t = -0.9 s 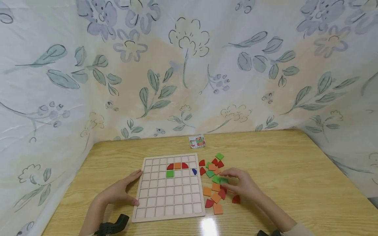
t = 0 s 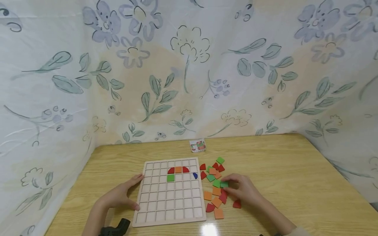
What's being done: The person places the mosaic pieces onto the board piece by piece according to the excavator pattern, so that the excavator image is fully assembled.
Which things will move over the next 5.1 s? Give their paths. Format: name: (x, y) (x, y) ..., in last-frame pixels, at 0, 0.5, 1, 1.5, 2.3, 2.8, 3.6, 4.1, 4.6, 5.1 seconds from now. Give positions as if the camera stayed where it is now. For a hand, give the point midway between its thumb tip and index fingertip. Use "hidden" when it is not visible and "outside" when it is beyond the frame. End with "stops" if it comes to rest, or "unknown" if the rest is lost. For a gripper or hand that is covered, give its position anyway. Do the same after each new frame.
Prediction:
teal green square tile: (224, 185) (225, 182) (211, 181) (186, 180) (172, 185) stops
right hand: (223, 186) (223, 183) (210, 183) (185, 183) (171, 188) (170, 189) (170, 189) (193, 185) (218, 181) (225, 188)

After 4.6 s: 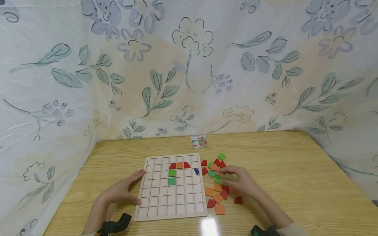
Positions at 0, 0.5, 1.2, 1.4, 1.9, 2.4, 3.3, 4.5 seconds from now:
teal green square tile: (226, 182) (226, 182) (227, 180) (227, 179) (228, 178) (227, 175) (196, 173) (178, 180)
right hand: (220, 178) (227, 185) (227, 180) (227, 181) (228, 180) (227, 176) (196, 175) (179, 185)

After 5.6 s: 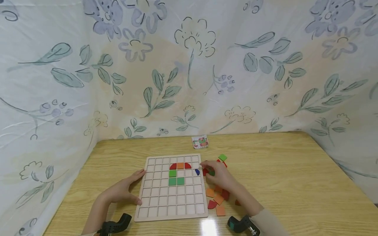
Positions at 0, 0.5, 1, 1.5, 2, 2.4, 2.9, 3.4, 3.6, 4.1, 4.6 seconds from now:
red quarter-circle tile: (205, 172) (206, 171) (206, 171) (202, 168) (186, 172) (179, 174) stops
right hand: (204, 170) (205, 172) (206, 174) (201, 170) (186, 175) (180, 176) (180, 177) (183, 175) (188, 174) (211, 169) (219, 176)

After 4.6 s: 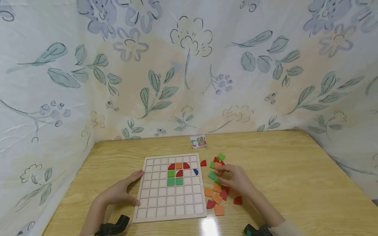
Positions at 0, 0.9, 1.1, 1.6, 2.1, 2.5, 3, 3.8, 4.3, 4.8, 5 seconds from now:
teal green square tile: (213, 176) (212, 176) (212, 176) (211, 177) (210, 174) (203, 176) (194, 178) (187, 181) stops
right hand: (217, 176) (213, 179) (212, 178) (210, 178) (210, 176) (202, 179) (192, 181) (186, 185) (188, 183) (208, 176) (214, 178)

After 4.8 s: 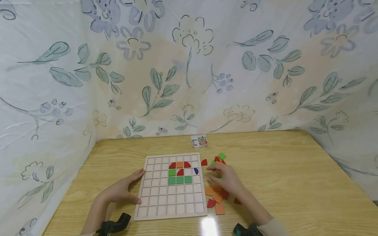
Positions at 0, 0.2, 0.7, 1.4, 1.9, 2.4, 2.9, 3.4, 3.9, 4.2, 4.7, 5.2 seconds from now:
light green square tile: (220, 178) (220, 178) (220, 178) (220, 179) (220, 178) (214, 172) (194, 171) (189, 172) stops
right hand: (208, 175) (215, 177) (218, 181) (219, 181) (219, 180) (214, 175) (193, 173) (188, 174) (187, 177) (188, 179) (189, 176) (207, 171)

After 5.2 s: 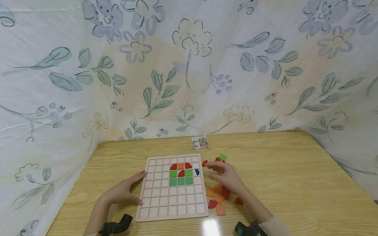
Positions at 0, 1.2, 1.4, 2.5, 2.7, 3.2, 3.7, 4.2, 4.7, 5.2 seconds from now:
orange square tile: hidden (235, 189) (234, 189) (196, 186) (186, 187) (180, 188) stops
right hand: (207, 171) (233, 188) (233, 189) (194, 187) (185, 189) (179, 189) (178, 191) (188, 188) (212, 171) (219, 161)

